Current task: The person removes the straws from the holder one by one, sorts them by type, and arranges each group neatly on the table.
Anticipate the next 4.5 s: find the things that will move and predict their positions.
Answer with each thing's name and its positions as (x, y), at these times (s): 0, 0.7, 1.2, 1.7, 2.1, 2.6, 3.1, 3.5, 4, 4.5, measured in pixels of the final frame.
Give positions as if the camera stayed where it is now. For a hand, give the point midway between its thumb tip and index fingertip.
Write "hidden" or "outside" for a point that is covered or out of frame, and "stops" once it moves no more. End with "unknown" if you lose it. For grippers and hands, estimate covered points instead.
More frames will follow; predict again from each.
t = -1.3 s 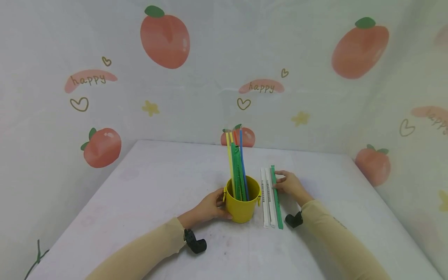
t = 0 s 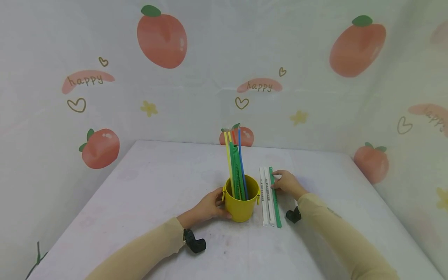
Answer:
right hand: (272, 182) (272, 182) (272, 182) (273, 175) (267, 159) (252, 156) (240, 163) (237, 165) (235, 168) (234, 170)

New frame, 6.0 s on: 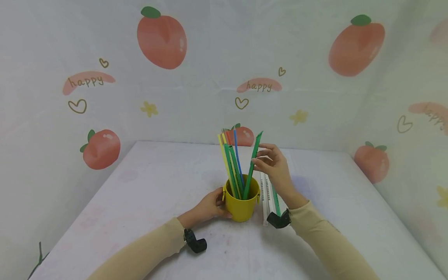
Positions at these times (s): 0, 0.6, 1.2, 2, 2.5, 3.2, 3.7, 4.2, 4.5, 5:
green wrapped straw: (252, 166) (272, 148) (292, 149) (286, 172) (283, 183) (282, 192) (282, 194) stops
right hand: (254, 153) (283, 130) (300, 131) (288, 154) (282, 166) (278, 177) (277, 180) stops

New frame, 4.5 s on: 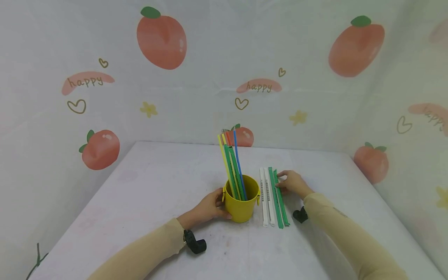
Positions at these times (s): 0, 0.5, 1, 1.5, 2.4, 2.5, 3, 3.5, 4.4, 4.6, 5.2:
right hand: (277, 183) (276, 183) (276, 183) (277, 177) (254, 155) (251, 157) (238, 164) (235, 166) (231, 174) stops

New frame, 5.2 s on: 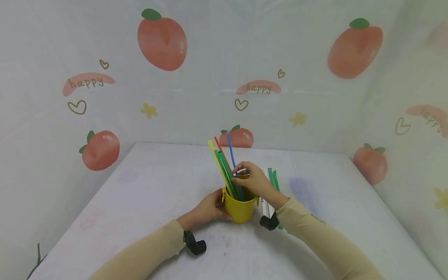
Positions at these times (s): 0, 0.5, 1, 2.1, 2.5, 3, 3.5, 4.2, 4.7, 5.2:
green wrapped straw: (230, 175) (230, 174) (234, 174) (240, 174) (240, 172) (242, 169) (249, 160) (271, 142) (282, 147) (288, 167)
right hand: (231, 177) (231, 179) (234, 178) (237, 174) (237, 172) (239, 168) (247, 158) (270, 136) (283, 136) (289, 152)

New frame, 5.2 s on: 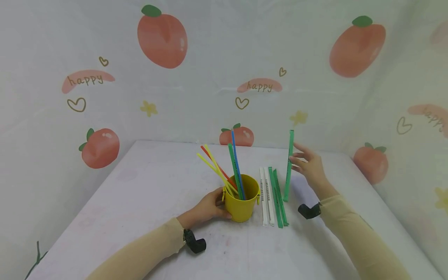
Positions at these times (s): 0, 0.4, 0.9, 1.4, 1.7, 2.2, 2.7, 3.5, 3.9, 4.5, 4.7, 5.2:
green wrapped straw: (289, 166) (291, 181) (288, 194) (286, 197) stops
right hand: (290, 151) (291, 166) (286, 181) (283, 184) (283, 185) (283, 186) (284, 186) (285, 187) (285, 186) (271, 163) (262, 155) (239, 159)

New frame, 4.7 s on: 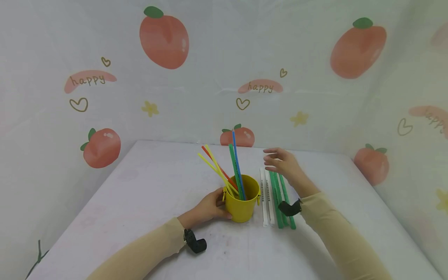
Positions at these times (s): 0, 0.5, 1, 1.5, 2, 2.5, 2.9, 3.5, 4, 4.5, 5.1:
green wrapped straw: (237, 172) (237, 172) (237, 172) (234, 173) (232, 173) (234, 172) (242, 168) (264, 149) (286, 144) (292, 165) (295, 187)
right hand: (263, 156) (239, 159) (233, 162) (230, 166) (230, 173) (232, 175) (239, 166) (264, 138) (289, 128) (294, 149) (292, 171)

